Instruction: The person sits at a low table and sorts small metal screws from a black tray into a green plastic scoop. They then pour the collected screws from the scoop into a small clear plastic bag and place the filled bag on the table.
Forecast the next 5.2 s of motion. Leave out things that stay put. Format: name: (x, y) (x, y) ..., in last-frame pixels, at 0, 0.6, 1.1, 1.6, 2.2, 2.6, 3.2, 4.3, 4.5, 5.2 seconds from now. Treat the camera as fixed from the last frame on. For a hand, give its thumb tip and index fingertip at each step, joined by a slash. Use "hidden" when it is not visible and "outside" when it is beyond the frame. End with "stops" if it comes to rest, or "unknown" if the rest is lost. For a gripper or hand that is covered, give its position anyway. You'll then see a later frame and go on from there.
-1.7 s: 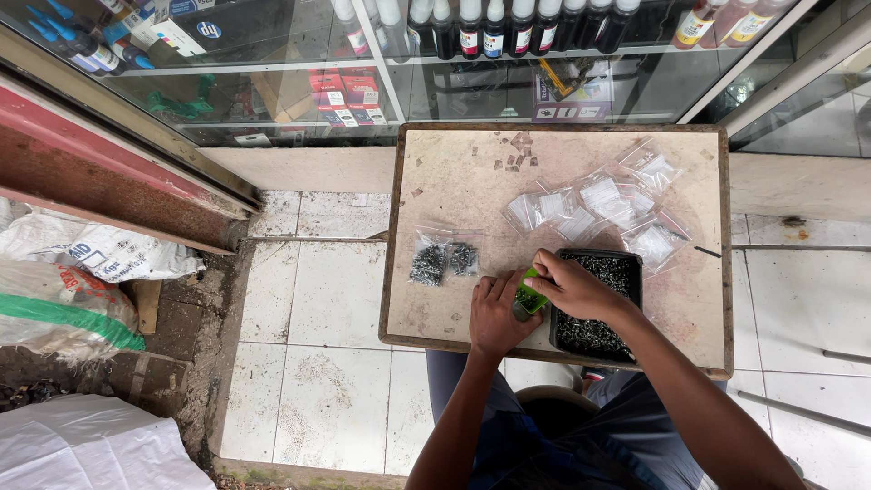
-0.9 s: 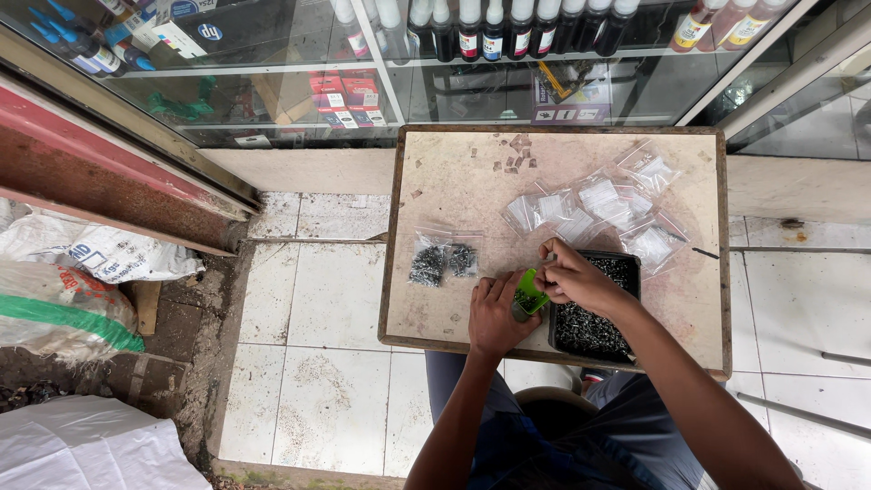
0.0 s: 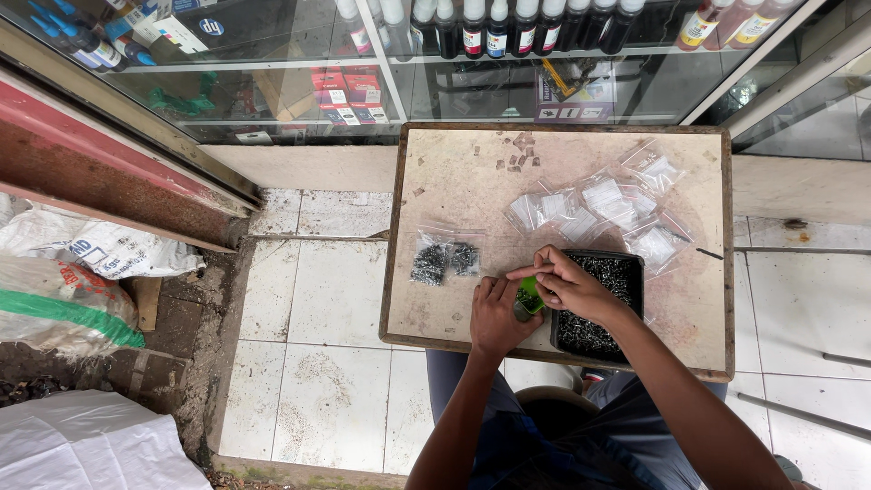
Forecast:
right hand: (535, 273)/(532, 263) (542, 284)/(540, 268) (541, 282)/(538, 267) (541, 281)/(536, 267) (582, 273)/(587, 253) (555, 271)/(554, 264) (544, 268)/(540, 264) (538, 287)/(536, 282) (541, 286)/(538, 281) (544, 280)/(538, 276)

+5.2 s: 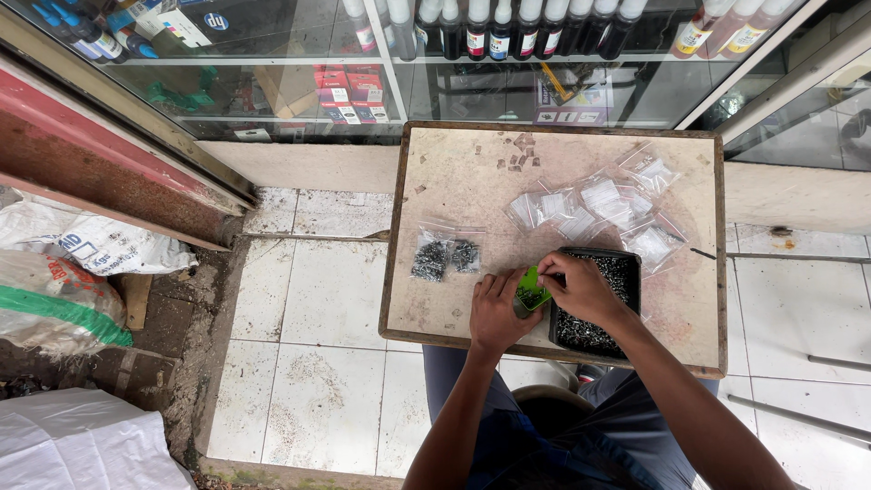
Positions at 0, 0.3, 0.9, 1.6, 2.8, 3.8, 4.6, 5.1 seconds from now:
right hand: (544, 277)/(538, 273) (552, 274)/(536, 265) (557, 282)/(536, 250) (546, 281)/(524, 240) (532, 276)/(537, 222) (544, 272)/(540, 237) (554, 283)/(530, 235) (560, 286)/(533, 235)

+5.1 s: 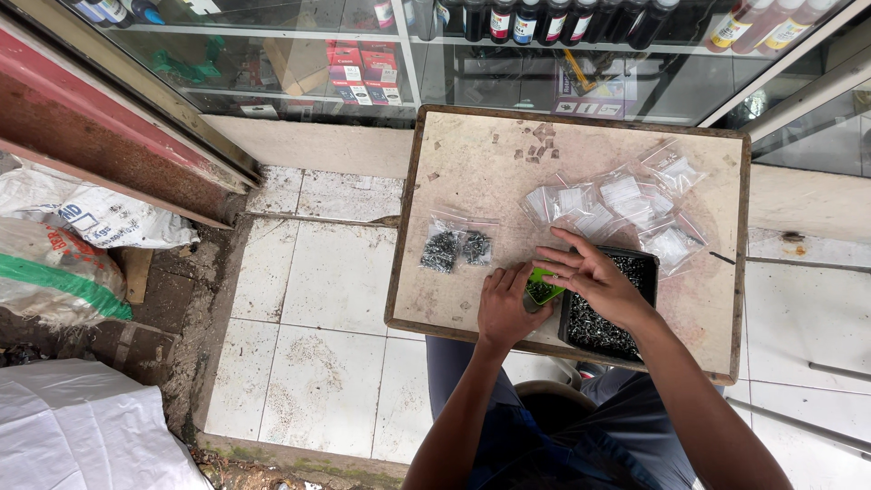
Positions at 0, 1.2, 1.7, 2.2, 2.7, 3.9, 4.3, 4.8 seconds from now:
right hand: (574, 285)/(550, 231) (645, 285)/(644, 257) (646, 288)/(633, 276) (646, 285)/(632, 274) (631, 311)/(619, 289) (631, 269)/(606, 257) (605, 272)/(585, 279) (553, 267)/(558, 270)

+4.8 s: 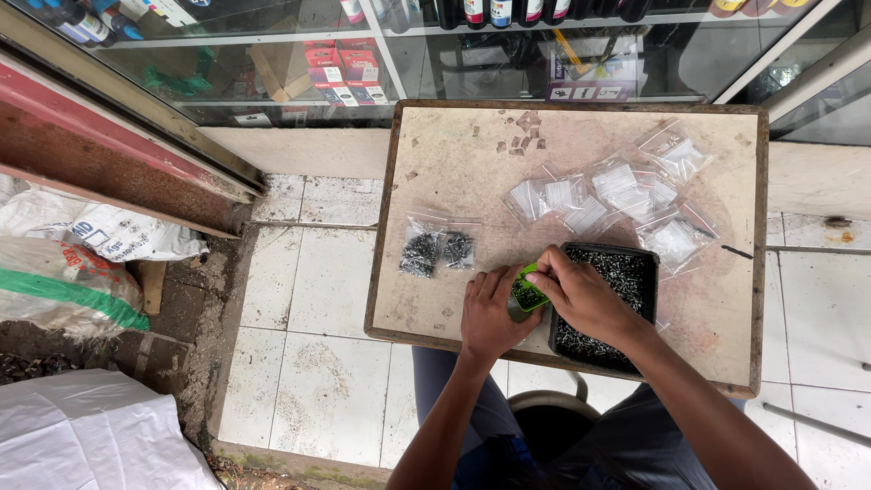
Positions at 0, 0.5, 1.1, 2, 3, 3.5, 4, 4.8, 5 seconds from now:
right hand: (534, 271)/(540, 274) (552, 272)/(547, 273) (542, 265)/(536, 272) (534, 277)/(526, 274) (554, 273)/(543, 254) (550, 267)/(540, 257) (532, 286)/(539, 267) (559, 277)/(548, 252) (561, 277)/(547, 252)

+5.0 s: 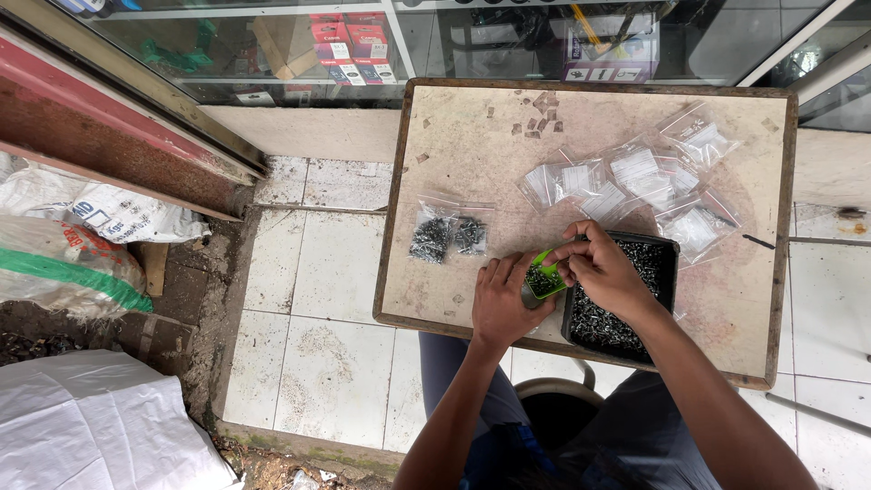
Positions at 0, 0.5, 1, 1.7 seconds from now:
right hand: (577, 265)/(563, 239) (570, 263)/(559, 249) (565, 271)/(554, 258) (561, 278)/(542, 252)

